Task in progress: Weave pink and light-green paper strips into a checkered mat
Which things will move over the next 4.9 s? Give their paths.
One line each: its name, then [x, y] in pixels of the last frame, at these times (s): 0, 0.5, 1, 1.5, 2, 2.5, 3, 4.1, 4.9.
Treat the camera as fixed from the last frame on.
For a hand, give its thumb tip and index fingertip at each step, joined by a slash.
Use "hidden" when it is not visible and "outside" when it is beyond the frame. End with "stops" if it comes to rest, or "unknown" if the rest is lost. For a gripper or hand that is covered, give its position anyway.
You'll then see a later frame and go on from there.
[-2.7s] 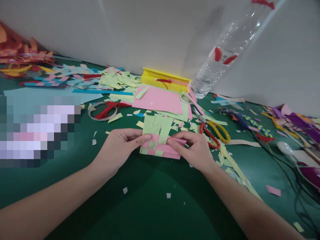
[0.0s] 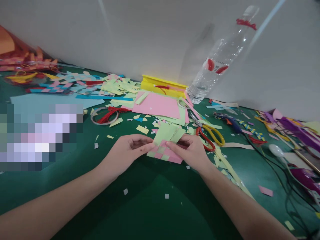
pink and light-green woven paper mat: [166, 144] [165, 144] [162, 141] [155, 147] [153, 146] [153, 145] [149, 145] [149, 147] [151, 142]
left hand: [157, 146]/[155, 143] [156, 146]/[154, 148] [152, 141]/[150, 143] [159, 149]/[159, 142] [157, 149]/[156, 151] [157, 147]/[156, 148] [152, 142]/[150, 142] [152, 142]/[148, 148] [149, 135]/[149, 142]
right hand: [166, 145]/[162, 138] [165, 145]/[163, 138] [163, 145]/[165, 145] [162, 151]/[162, 153] [163, 150]/[159, 152] [161, 152]/[157, 152] [160, 154]/[159, 152] [159, 156]/[159, 157] [150, 162]/[147, 156]

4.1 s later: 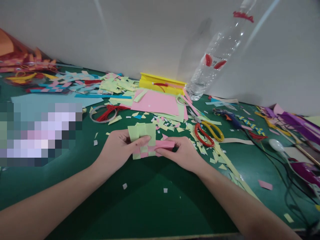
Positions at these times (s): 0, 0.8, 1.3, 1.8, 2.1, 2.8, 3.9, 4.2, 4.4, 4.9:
pink and light-green woven paper mat: [147, 143] [149, 137] [148, 135] [147, 134] [145, 133] [149, 135] [151, 133] [152, 133] [153, 133] [154, 136]
left hand: [150, 137]/[146, 144] [146, 130]/[146, 137] [145, 130]/[146, 131] [144, 128]/[144, 128] [142, 126]/[143, 128] [147, 130]/[148, 133] [152, 137]/[153, 145] [153, 137]/[154, 144] [155, 138]/[156, 145] [153, 141]/[152, 147]
right hand: [157, 151]/[158, 152] [147, 156]/[144, 151] [147, 152]/[147, 157] [150, 149]/[150, 154] [149, 154]/[146, 153] [147, 156]/[144, 155] [149, 153]/[147, 154] [149, 153]/[147, 155] [149, 154]/[146, 152] [167, 139]/[168, 127]

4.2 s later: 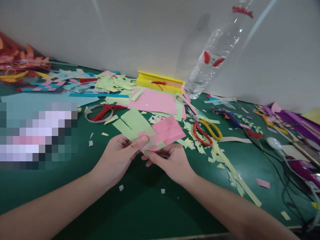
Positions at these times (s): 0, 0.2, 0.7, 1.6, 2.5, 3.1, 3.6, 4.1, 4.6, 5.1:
pink and light-green woven paper mat: [148, 133] [149, 133] [150, 137] [148, 141] [154, 138] [161, 150] [158, 149] stops
left hand: [149, 138]/[151, 145] [151, 139]/[152, 145] [150, 141]/[148, 147] [151, 143]/[153, 143] [154, 141]/[154, 137] [156, 146]/[149, 159] [153, 145]/[141, 158] [152, 142]/[148, 152] [151, 142]/[145, 153] [152, 143]/[146, 154]
right hand: [146, 154]/[144, 156] [145, 155]/[142, 153] [164, 139]/[165, 127] [159, 146]/[156, 147] [160, 142]/[161, 143] [157, 140]/[156, 137] [150, 135]/[150, 135] [150, 135]/[151, 133] [153, 132]/[152, 133] [152, 134]/[150, 130]

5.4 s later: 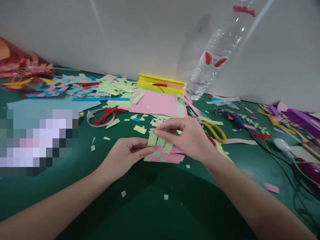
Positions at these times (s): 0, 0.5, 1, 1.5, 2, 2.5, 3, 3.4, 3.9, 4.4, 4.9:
pink and light-green woven paper mat: [161, 148] [161, 150] [161, 147] [161, 149] [160, 147] [160, 148] [157, 143] [159, 146] [156, 138] [151, 133] [145, 144]
left hand: [155, 148]/[154, 152] [152, 145]/[151, 154] [154, 148]/[152, 156] [154, 147]/[143, 159] [153, 145]/[143, 158] [152, 145]/[148, 156] [151, 142]/[151, 149] [151, 144]/[153, 149] [149, 139]/[148, 144] [144, 133]/[144, 135] [148, 139]/[149, 137]
right hand: [156, 133]/[154, 135] [157, 131]/[154, 133] [157, 130]/[155, 131] [156, 130]/[155, 132] [157, 133]/[156, 125] [158, 130]/[158, 128] [167, 130]/[167, 131] [165, 130]/[164, 130] [164, 122]/[164, 108] [166, 139]/[163, 137] [161, 149]/[160, 152]

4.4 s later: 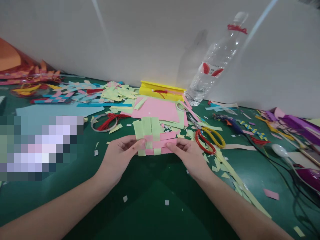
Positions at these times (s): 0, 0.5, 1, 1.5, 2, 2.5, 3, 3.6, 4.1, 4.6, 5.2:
pink and light-green woven paper mat: [153, 139] [147, 149] [146, 150] [149, 141] [147, 142] [145, 143] [145, 143] [154, 139] [155, 138] [154, 139] [148, 145]
left hand: [146, 139]/[146, 140] [151, 145]/[151, 143] [150, 145]/[148, 144] [149, 146]/[150, 138] [157, 158]/[156, 147] [155, 155]/[155, 155] [154, 154]/[152, 155] [156, 154]/[157, 146] [154, 152]/[156, 150] [159, 158]/[160, 149] [158, 158]/[158, 159]
right hand: [167, 145]/[164, 143] [163, 155]/[162, 158] [163, 155]/[160, 156] [169, 152]/[165, 157] [166, 157]/[165, 164] [165, 158]/[164, 164] [168, 156]/[166, 164] [170, 152]/[168, 157] [171, 149]/[169, 154] [170, 152]/[169, 158] [166, 159]/[168, 166]

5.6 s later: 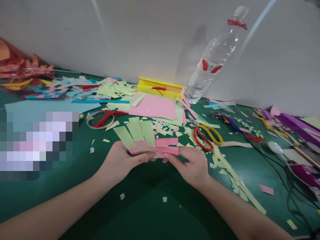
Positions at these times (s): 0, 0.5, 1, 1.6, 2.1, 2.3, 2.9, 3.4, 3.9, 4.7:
pink and light-green woven paper mat: [145, 142] [148, 143] [149, 145] [147, 149] [145, 149] [145, 149] [146, 150] [148, 154] [148, 154] [149, 157]
left hand: [155, 153]/[155, 154] [155, 154]/[154, 156] [155, 153]/[154, 144] [149, 144]/[150, 149] [148, 143]/[149, 142] [150, 143]/[150, 144] [152, 145]/[151, 146] [154, 151]/[155, 153] stops
right hand: [164, 154]/[165, 162] [164, 155]/[163, 147] [165, 151]/[165, 158] [161, 154]/[161, 159] [161, 153]/[161, 157] [159, 158]/[158, 148] [162, 153]/[158, 154] [160, 159]/[156, 160] [157, 164]/[156, 154] [155, 165]/[155, 160]

